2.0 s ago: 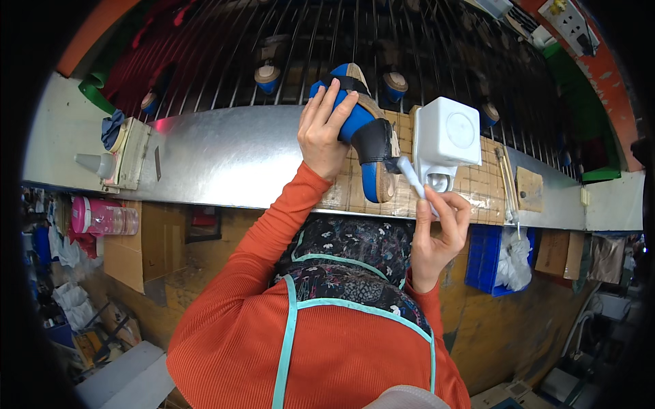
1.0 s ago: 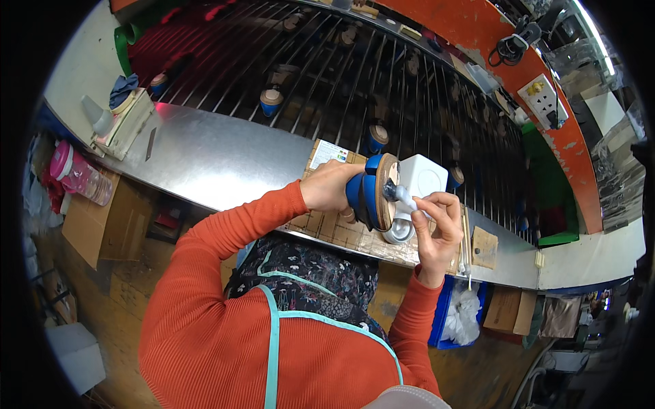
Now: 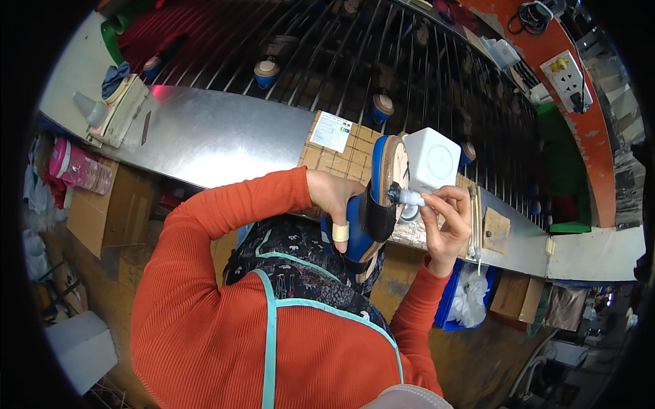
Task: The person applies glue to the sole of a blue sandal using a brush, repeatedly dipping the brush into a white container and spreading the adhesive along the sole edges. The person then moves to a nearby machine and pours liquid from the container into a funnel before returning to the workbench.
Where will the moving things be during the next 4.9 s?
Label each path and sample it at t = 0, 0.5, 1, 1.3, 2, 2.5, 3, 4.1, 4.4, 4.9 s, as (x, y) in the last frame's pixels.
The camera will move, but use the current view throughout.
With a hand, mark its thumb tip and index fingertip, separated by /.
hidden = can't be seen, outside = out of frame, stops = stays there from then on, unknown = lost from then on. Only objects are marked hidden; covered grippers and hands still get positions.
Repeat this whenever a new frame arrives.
blue sandal with black straps: (372, 210) (374, 216) (370, 219) (367, 220) (316, 131) (402, 122) (405, 129) (398, 131) (386, 132) (364, 188)
white plastic glue brush: (413, 198) (417, 182) (407, 218) (402, 182) (423, 253) (410, 213) (405, 203) (416, 213) (435, 224) (396, 212)
left hand: (340, 251)/(375, 230) (339, 259)/(375, 241) (334, 260)/(366, 246) (335, 256)/(380, 238) (281, 98)/(358, 102) (411, 109)/(443, 124) (424, 126)/(439, 129) (402, 102)/(436, 121) (381, 98)/(415, 120) (347, 179)/(365, 176)
right hand: (418, 205)/(422, 194) (426, 195)/(429, 184) (417, 217)/(416, 207) (411, 196)/(416, 187) (419, 270)/(426, 263) (399, 242)/(415, 223) (394, 217)/(410, 210) (431, 220)/(427, 215) (446, 233)/(447, 226) (402, 231)/(411, 221)

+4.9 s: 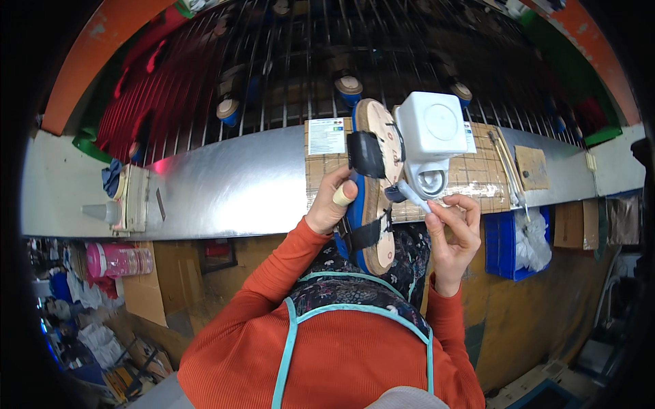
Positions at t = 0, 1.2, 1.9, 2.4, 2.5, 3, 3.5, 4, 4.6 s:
blue sandal with black straps: (372, 184) (370, 194) (375, 193) (372, 191) (371, 189) (372, 180) (371, 169) (374, 173) (342, 173)
white plastic glue brush: (413, 196) (410, 167) (411, 188) (411, 172) (410, 174) (405, 194) (403, 209) (427, 190) (396, 225)
left hand: (348, 187)/(373, 169) (352, 198)/(373, 177) (357, 168)/(383, 176) (352, 172)/(377, 175) (352, 171)/(376, 175) (352, 160)/(376, 164) (350, 142)/(376, 148) (353, 145)/(380, 146) (325, 154)/(343, 150)
right hand: (428, 214)/(432, 201) (426, 178)/(428, 164) (424, 204)/(426, 193) (426, 192)/(432, 179) (422, 193)/(429, 181) (417, 208)/(423, 195) (415, 220)/(420, 208) (430, 207)/(434, 193) (411, 237)/(413, 226)

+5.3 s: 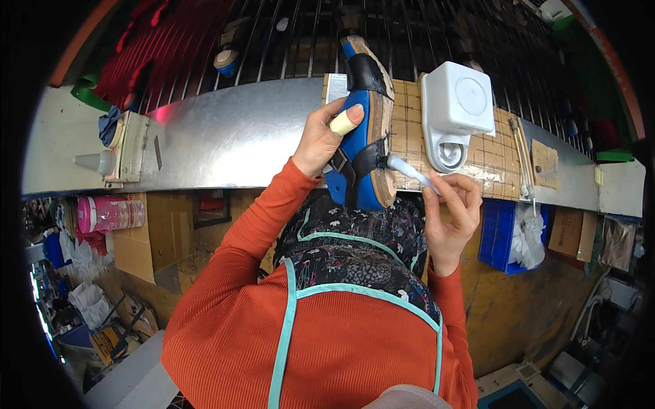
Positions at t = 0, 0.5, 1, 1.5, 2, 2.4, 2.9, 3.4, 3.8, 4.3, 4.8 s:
blue sandal with black straps: (365, 128) (369, 130) (359, 161) (359, 208) (365, 221) (367, 221) (368, 210) (347, 119) (361, 130) (360, 129) (359, 135)
white plastic glue brush: (412, 173) (412, 182) (392, 182) (374, 186) (377, 186) (375, 182) (405, 171) (372, 199) (392, 172) (386, 182) (385, 187)
left hand: (358, 108)/(367, 104) (363, 87)/(380, 102) (359, 108)/(394, 127) (372, 173)/(408, 240) (381, 189)/(397, 266) (381, 188)/(396, 264) (382, 179)/(405, 247) (308, 83)/(357, 80) (341, 102)/(369, 111) (344, 102)/(368, 109) (347, 95)/(371, 106)
right hand: (421, 190)/(428, 176) (423, 193)/(427, 179) (411, 182)/(406, 169) (391, 181)/(378, 169) (394, 177)/(382, 168) (392, 174)/(382, 165) (422, 163)/(410, 156) (392, 202)/(389, 187) (410, 181)/(412, 169) (403, 189)/(402, 175) (404, 193)/(402, 180)

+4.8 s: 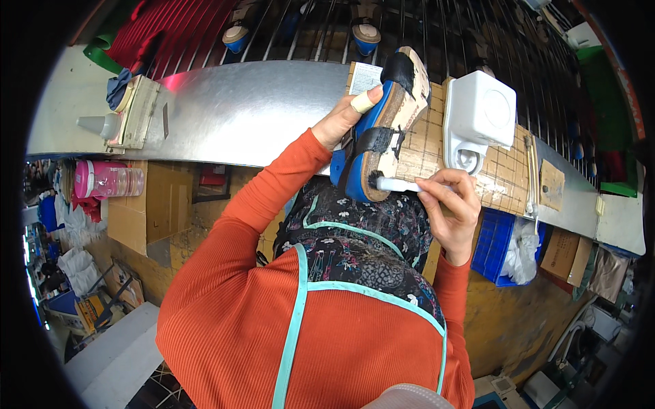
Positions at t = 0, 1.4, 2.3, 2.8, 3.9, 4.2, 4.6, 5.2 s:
blue sandal with black straps: (381, 129) (432, 100) (451, 134) (444, 120) (553, 112) (542, 114) stops
white plastic glue brush: (402, 186) (469, 167) (542, 129) (510, 162) (574, 122) (570, 126) (503, 166) (517, 180)
left hand: (376, 87)/(396, 101) (429, 60)/(470, 73) (436, 96)/(474, 113) (420, 67)/(470, 89) (443, 159)/(449, 61) (443, 156)/(466, 64) (457, 143)/(480, 60) (465, 145)/(510, 82)
right hand: (420, 194)/(420, 181) (471, 192)/(475, 177) (550, 159)/(556, 150) (530, 176)/(536, 165) (549, 116)/(564, 126) (549, 127)/(558, 136) (517, 169)/(520, 172) (533, 192)/(535, 185)

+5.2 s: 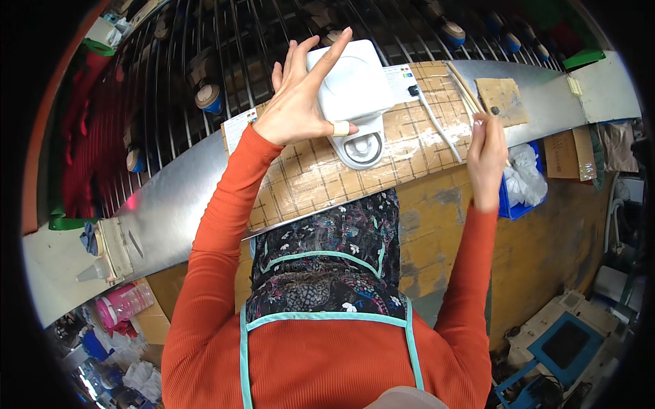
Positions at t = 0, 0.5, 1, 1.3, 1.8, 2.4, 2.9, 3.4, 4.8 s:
white glue container: (351, 94) (358, 97) (347, 129) (346, 153) (334, 152) (327, 147) (333, 143) (321, 132) (116, 271)
wooden-handled brush: (471, 94) (396, 174) (369, 181) (358, 175) (349, 174) (393, 178) (406, 168) (363, 163) (539, 113)
left hand: (353, 133)/(349, 38) (364, 124)/(370, 41) (352, 146)/(338, 65) (346, 153)/(312, 86) (325, 148)/(263, 94) (326, 154)/(250, 101) (333, 145)/(266, 89) (317, 132)/(250, 80) (122, 304)/(148, 276)
right hand: (473, 126)/(471, 117) (406, 196)/(392, 163) (372, 218)/(376, 181) (359, 209)/(363, 178) (350, 194)/(349, 168) (399, 177)/(395, 173) (391, 166)/(377, 155) (360, 162)/(359, 160) (340, 102)/(352, 49)

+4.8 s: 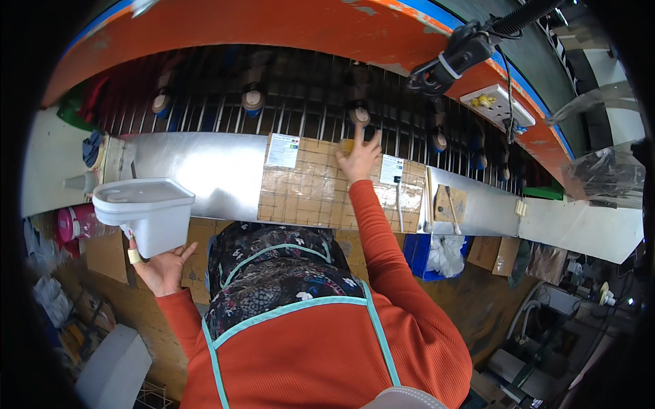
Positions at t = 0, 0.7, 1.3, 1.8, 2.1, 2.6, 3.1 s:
white glue container: (146, 212) (143, 380) (122, 391) (89, 375) (76, 358) (86, 374) (82, 373)
left hand: (131, 241)/(155, 222) (158, 399)/(168, 384) outside/(139, 394) (102, 393)/(96, 379) (85, 372)/(81, 362) (88, 380)/(87, 373) (80, 373)/(81, 370)
right hand: (338, 153)/(364, 125) (142, 336)/(126, 326) (117, 388)/(114, 390) (83, 368)/(77, 364) (54, 317)/(52, 314) (78, 359)/(77, 366) unknown

